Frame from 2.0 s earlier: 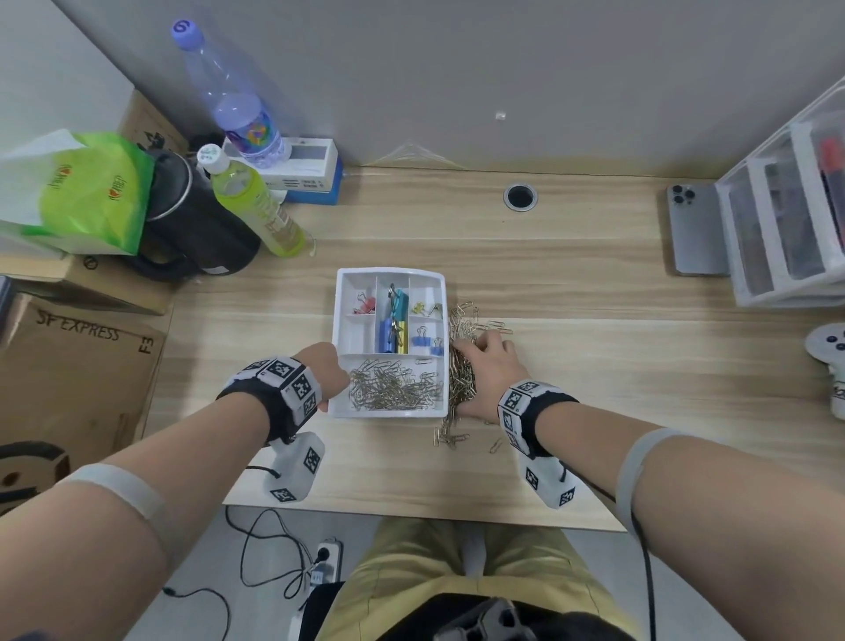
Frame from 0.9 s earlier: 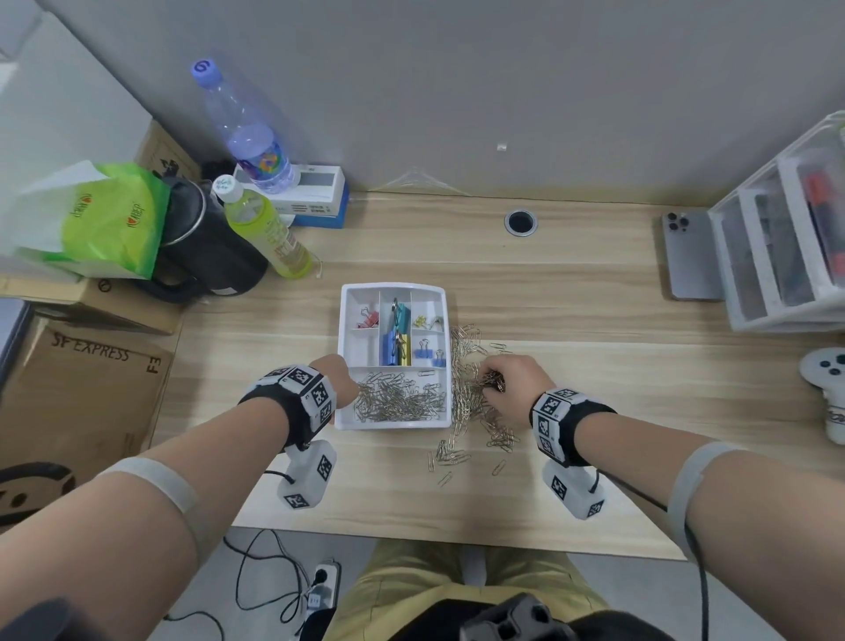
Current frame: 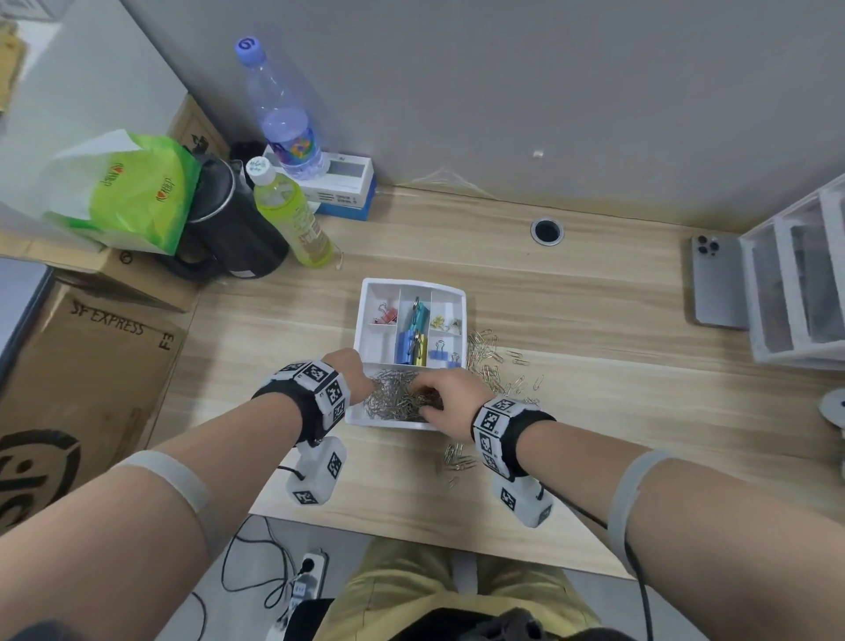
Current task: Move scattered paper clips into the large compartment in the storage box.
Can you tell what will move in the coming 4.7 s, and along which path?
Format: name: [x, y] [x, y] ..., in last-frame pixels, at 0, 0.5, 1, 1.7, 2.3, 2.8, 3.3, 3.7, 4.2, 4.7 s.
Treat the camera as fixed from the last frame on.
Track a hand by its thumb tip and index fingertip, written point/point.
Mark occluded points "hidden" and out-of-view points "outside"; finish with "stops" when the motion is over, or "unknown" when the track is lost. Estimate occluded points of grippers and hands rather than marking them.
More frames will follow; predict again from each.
white compartment storage box: [409, 353] [391, 357] [393, 356] [394, 356] [394, 358] [395, 358] [395, 358] [397, 361] [411, 357] [410, 356]
bunch of silver paper clips: [428, 397] [478, 399] [473, 420] [480, 429] [483, 425] [487, 427] [488, 427] [476, 425] [469, 415] [470, 414]
left hand: [360, 379]/[354, 389] [337, 378]/[333, 388] [339, 377]/[337, 386] [342, 379]/[340, 389] [339, 380]/[340, 390] [340, 379]/[341, 391] [341, 379]/[341, 392] [340, 383]/[340, 396] [348, 387]/[352, 398] [350, 384]/[353, 398]
right hand: [422, 406]/[409, 384] [490, 363]/[480, 328] [480, 399]/[463, 387] [492, 393]/[483, 362] [523, 406]/[506, 366] [536, 413]/[535, 368] [538, 443]/[522, 377] [493, 457]/[489, 386] [460, 439]/[466, 380] [481, 415]/[467, 402]

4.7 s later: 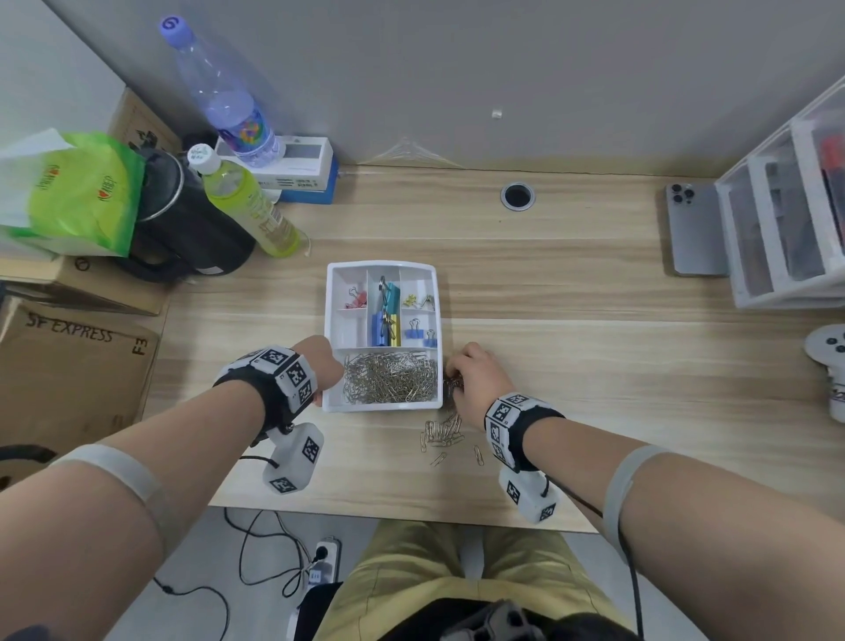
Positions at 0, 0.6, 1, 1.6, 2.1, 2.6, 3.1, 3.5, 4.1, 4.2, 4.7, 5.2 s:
white compartment storage box: [383, 336] [380, 336] [381, 334] [359, 348] [354, 358] [353, 358] [353, 359] [354, 359] [354, 360] [354, 360] [370, 358] [381, 354]
bunch of silver paper clips: [453, 389] [462, 364] [403, 379] [472, 396] [466, 402] [458, 403] [460, 393] [457, 382] [461, 386] [468, 384] [456, 381] [450, 378]
left hand: [325, 370]/[327, 384] [332, 365]/[328, 381] [331, 368]/[329, 378] [306, 367]/[299, 381] [302, 378]/[294, 391] [294, 381]/[291, 393] [297, 383]/[292, 396] [297, 384]/[293, 396] [296, 382]/[294, 394] [296, 381]/[294, 395] [315, 390]/[313, 401] [322, 393]/[323, 399]
right hand: [462, 389]/[448, 377] [455, 369]/[445, 368] [401, 382]/[384, 373] [510, 387]/[505, 347] [511, 432]/[508, 363] [462, 422]/[463, 388] [430, 484]/[410, 461] [461, 428]/[455, 425] [472, 401]/[470, 385] [477, 409]/[484, 354] [449, 419]/[453, 346] [452, 387]/[443, 368]

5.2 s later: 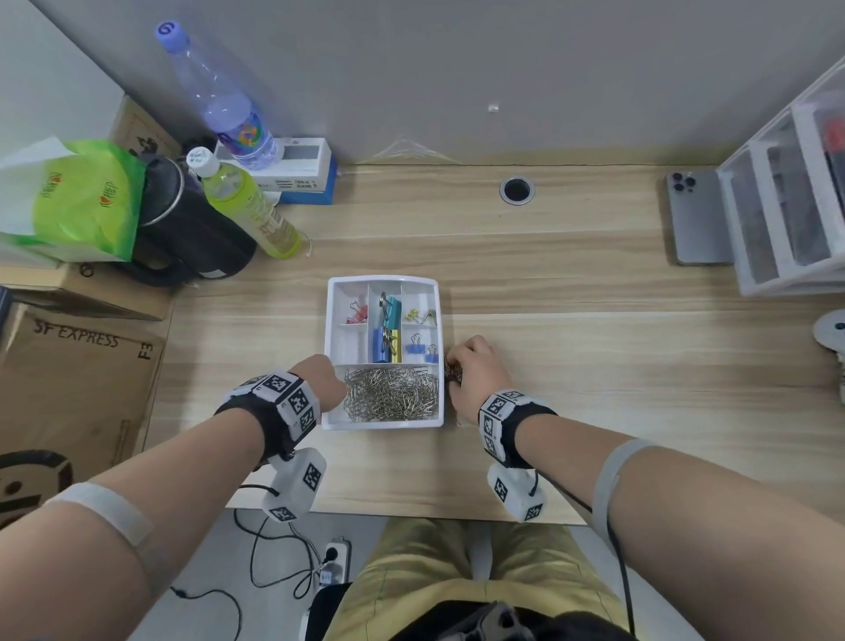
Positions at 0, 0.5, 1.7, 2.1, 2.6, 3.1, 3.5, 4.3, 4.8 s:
bunch of silver paper clips: [454, 374] [473, 374] [489, 376] [472, 382] [454, 375] [452, 368] [455, 373] [400, 389] [469, 381]
left hand: [326, 391]/[327, 398] [330, 385]/[330, 395] [326, 380]/[318, 390] [321, 383]/[318, 390] [316, 385]/[321, 392] [323, 381]/[324, 384] [323, 382]/[326, 385] [326, 380]/[327, 384] [319, 378]/[314, 384]
right hand: [456, 383]/[447, 365] [482, 378]/[468, 377] [547, 389]/[538, 344] [487, 403]/[472, 364] [447, 423]/[456, 337] [450, 378]/[443, 351] [464, 374]/[452, 370] [387, 400]/[380, 392] [480, 410]/[494, 337]

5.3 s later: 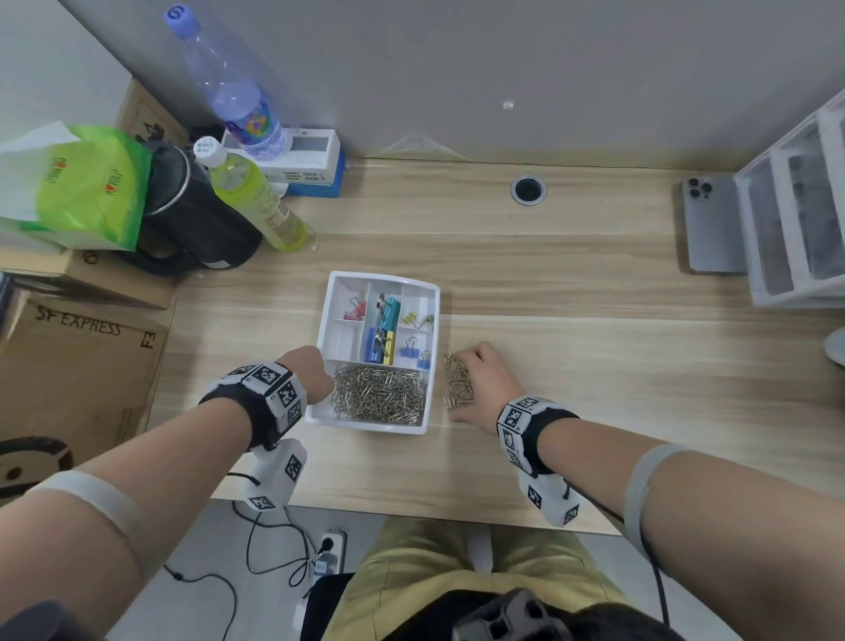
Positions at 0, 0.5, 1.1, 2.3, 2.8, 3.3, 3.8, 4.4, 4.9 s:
bunch of silver paper clips: [458, 381] [451, 378] [451, 382] [467, 387] [468, 383] [454, 371] [433, 368] [463, 390] [489, 393]
right hand: [449, 415]/[455, 356] [434, 405]/[444, 343] [443, 396]/[440, 373] [469, 387]/[458, 379] [478, 385]/[463, 386] [449, 377]/[437, 377] [424, 374]/[417, 364] [460, 400]/[454, 382] [488, 398]/[474, 390]

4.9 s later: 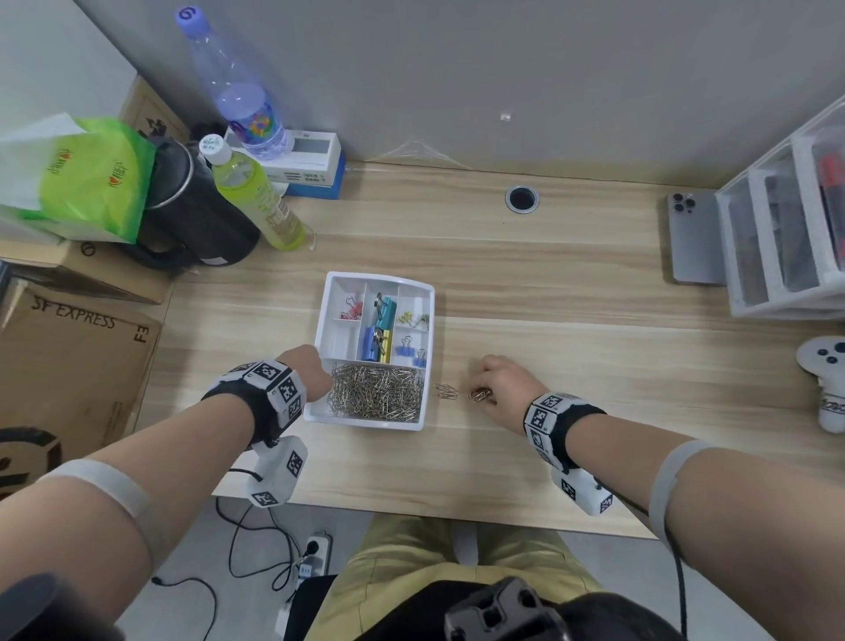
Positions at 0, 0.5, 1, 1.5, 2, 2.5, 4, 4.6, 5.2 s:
bunch of silver paper clips: [481, 394] [484, 394] [471, 391] [412, 378] [443, 391] [436, 388] [448, 366] [374, 382] hidden
right hand: [480, 399]/[466, 391] [487, 397]/[477, 402] [473, 399]/[466, 403] [404, 383]/[402, 377] [454, 399]/[431, 372] [449, 394]/[424, 380] [458, 375]/[446, 358] [375, 387]/[365, 379] [451, 368]/[434, 351]

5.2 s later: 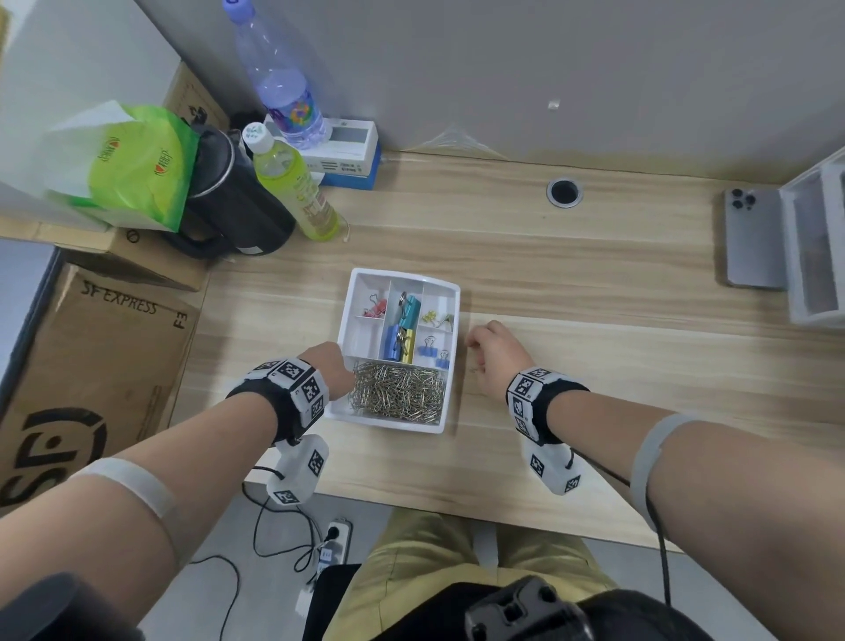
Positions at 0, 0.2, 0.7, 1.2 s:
white compartment storage box: [397, 349] [398, 349] [425, 339] [464, 291]
left hand: [337, 374]/[338, 377] [338, 373]/[339, 375] [367, 353]/[364, 350] [415, 263]/[386, 249]
right hand: [485, 367]/[467, 349] [481, 362]/[465, 348] [496, 317]/[485, 301] [545, 281]/[550, 296]

